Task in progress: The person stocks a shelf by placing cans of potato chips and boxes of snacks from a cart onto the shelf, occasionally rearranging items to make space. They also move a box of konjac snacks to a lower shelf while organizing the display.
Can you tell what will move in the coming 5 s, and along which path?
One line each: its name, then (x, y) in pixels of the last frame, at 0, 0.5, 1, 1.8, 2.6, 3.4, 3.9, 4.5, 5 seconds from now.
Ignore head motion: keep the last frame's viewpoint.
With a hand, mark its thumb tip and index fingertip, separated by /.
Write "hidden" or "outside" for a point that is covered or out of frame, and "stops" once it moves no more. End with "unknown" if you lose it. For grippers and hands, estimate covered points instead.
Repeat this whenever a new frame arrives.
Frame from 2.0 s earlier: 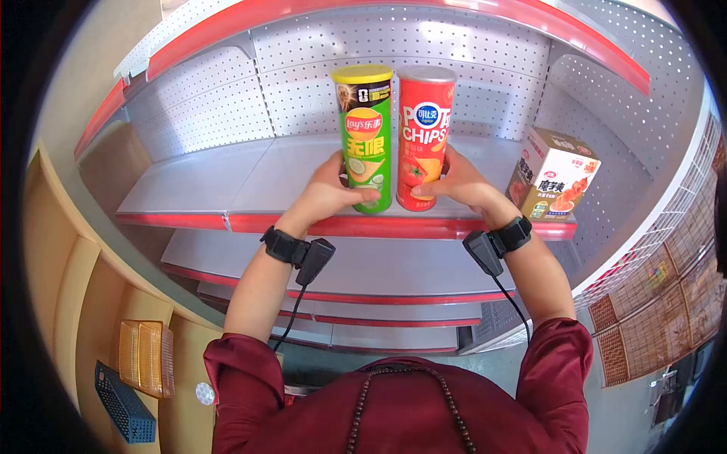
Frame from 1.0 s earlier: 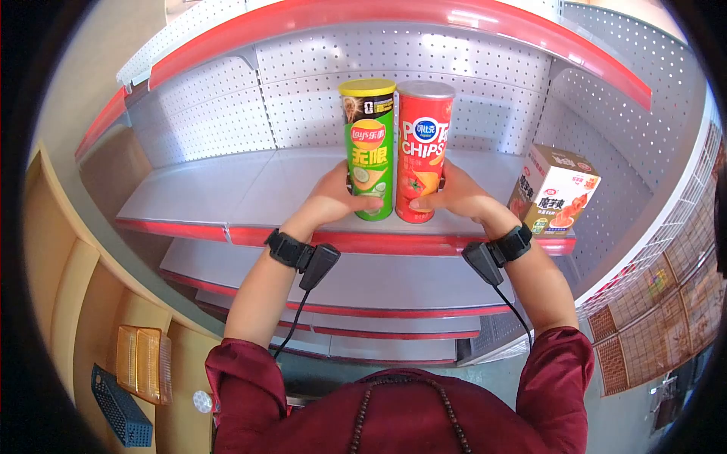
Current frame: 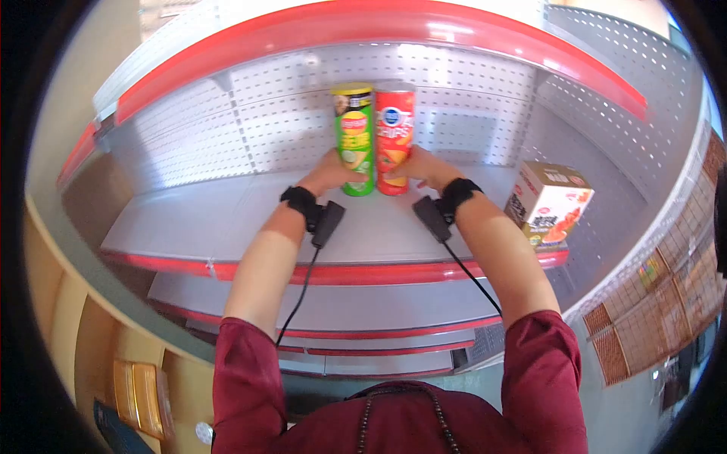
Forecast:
green Lay's chip can: (354, 140) (347, 136) (345, 138) (365, 133) (367, 137) (367, 158) (368, 160) (369, 164) (363, 165)
red potato chip can: (394, 140) (385, 136) (383, 137) (402, 131) (405, 136) (414, 157) (418, 161) (415, 159) (425, 163)
left hand: (366, 180)/(360, 156) (359, 173)/(356, 151) (356, 174)/(352, 152) (376, 170)/(374, 148) (373, 179)/(374, 155) (374, 210)/(376, 176) (379, 210)/(373, 174) (379, 214)/(373, 175) (376, 216)/(369, 178)
right hand: (383, 180)/(388, 153) (374, 174)/(381, 151) (371, 175)/(376, 152) (389, 167)/(402, 146) (395, 175)/(404, 158) (407, 207)/(406, 176) (415, 209)/(411, 173) (409, 202)/(407, 174) (420, 207)/(419, 178)

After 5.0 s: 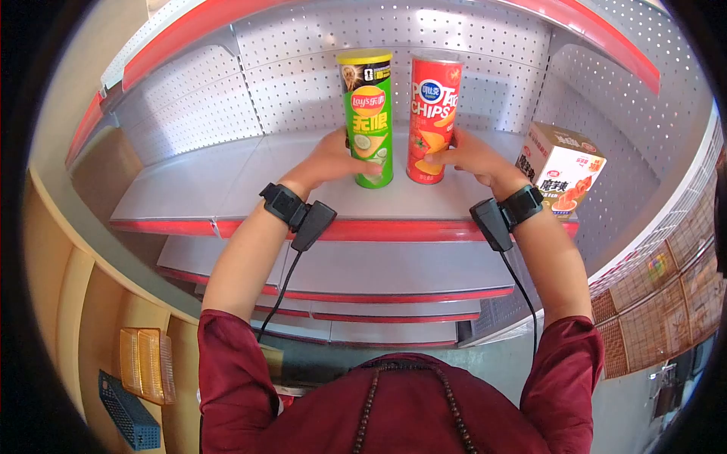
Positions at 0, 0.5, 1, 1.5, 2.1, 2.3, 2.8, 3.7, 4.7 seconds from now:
right hand: (425, 162)/(425, 135) (421, 162)/(422, 142) (414, 161)/(414, 136) (417, 161)/(415, 141) (414, 156)/(418, 134) (416, 158)/(418, 136) (418, 157)/(417, 135) (422, 175)/(425, 155) (275, 444)/(260, 418)

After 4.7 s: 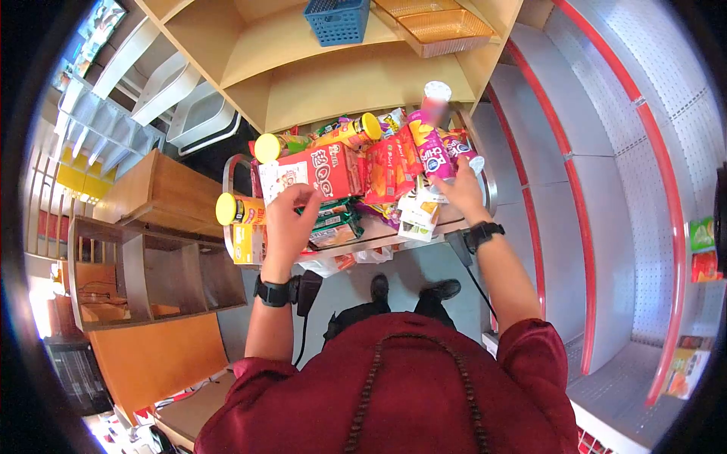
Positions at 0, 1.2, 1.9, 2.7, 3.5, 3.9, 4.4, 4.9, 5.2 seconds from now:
purple potato chip can: (431, 148) (334, 217) (473, 180) (646, 169) (712, 163) stops
purple potato chip can: (460, 150) (449, 146) (667, 201) (687, 322) hidden hidden hidden hidden hidden
left hand: (318, 195)/(314, 194) (350, 212)/(333, 192) (497, 180)/(492, 153) (675, 174)/(667, 155) unknown
right hand: (434, 179)/(459, 158) (461, 176)/(478, 150) (675, 232)/(693, 227) (695, 334)/(700, 317) unknown

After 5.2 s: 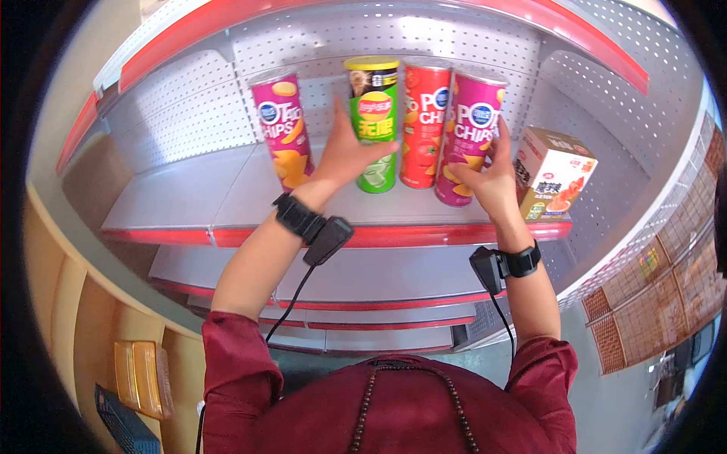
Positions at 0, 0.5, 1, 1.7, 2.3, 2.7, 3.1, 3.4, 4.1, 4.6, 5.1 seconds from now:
green Lay's chip can: (374, 124) (222, 151) (193, 157) stops
red potato chip can: (424, 123) (424, 123) (424, 123) (424, 123) (424, 123) (424, 123) (424, 122) (405, 123) (368, 127) stops
purple potato chip can: (285, 129) (285, 129) (285, 129) (285, 129) (285, 129) (285, 129) (285, 129) (285, 129) (285, 129) (265, 141) (315, 124)
purple potato chip can: (469, 136) (470, 137) (470, 138) (470, 136) (469, 136) (469, 137) (469, 136) (471, 135) (454, 136) (410, 145) (356, 145)
left hand: (392, 145)/(341, 97) (241, 179)/(223, 139) (211, 162)/(194, 145) (209, 165)/(193, 154) (207, 164)/(197, 154) (206, 132)/(146, 117) (423, 141)/(374, 79) (424, 140)/(405, 105) (289, 130)/(240, 106) (288, 154)/(267, 131) (334, 134)/(314, 111)
right hand: (451, 166)/(498, 122) (451, 172)/(494, 130) (450, 174)/(485, 129) (449, 174)/(485, 132) (450, 173)/(489, 132) (451, 175)/(489, 132) (451, 175)/(489, 133) (453, 172)/(485, 134) (438, 176)/(461, 139) (400, 196)/(418, 147) (353, 197)/(376, 150)

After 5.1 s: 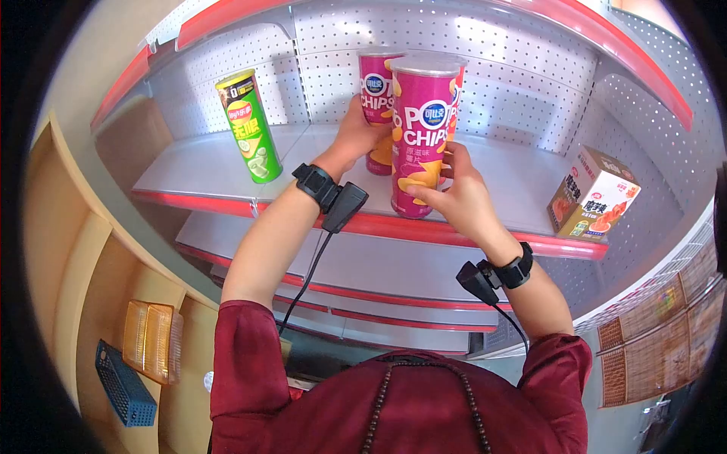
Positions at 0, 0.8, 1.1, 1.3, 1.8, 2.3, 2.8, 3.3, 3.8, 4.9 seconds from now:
red potato chip can: (457, 102) (457, 102) (441, 121) (452, 122) (456, 111) (458, 119) (458, 115) (458, 115) (453, 119) (461, 121)
purple potato chip can: (378, 111) hidden hidden hidden hidden hidden hidden (427, 108) (427, 108) hidden
purple potato chip can: (421, 137) (382, 127) (387, 127) (401, 127) (407, 124) (411, 131) (412, 133) (394, 135) (396, 134) (406, 137)
left hand: (397, 123)/(378, 98) (388, 156)/(348, 89) (397, 159)/(397, 112) (411, 158)/(411, 112) (413, 155)/(404, 102) (404, 169)/(382, 99) (367, 96)/(382, 98) (363, 100)/(399, 111) (399, 160)/(392, 113) (389, 137)/(401, 125)
right hand: (414, 188)/(440, 145) (429, 142)/(475, 99) (429, 153)/(439, 122) (440, 153)/(450, 124) (443, 136)/(449, 110) (439, 151)/(456, 119) (444, 175)/(448, 160) (410, 190)/(422, 171) (438, 154)/(450, 125) (445, 153)/(455, 126)

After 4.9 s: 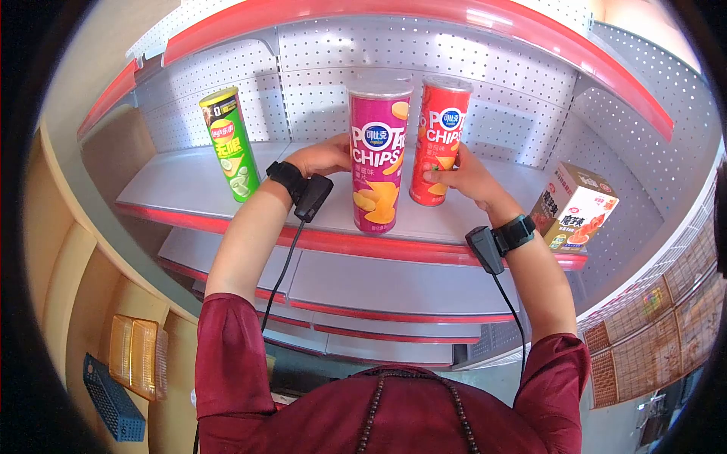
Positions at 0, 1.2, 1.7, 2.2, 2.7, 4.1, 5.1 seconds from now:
yellow Lay's chip can: hidden hidden hidden hidden outside (241, 367) (281, 171)
left hand: (370, 159)/(381, 145) (280, 250)/(280, 234) (259, 442)/(254, 437) unknown
right hand: (424, 173)/(434, 146) (426, 239)/(432, 234) (299, 386)/(292, 385) outside outside (244, 423)/(233, 365) (413, 273)/(425, 233)

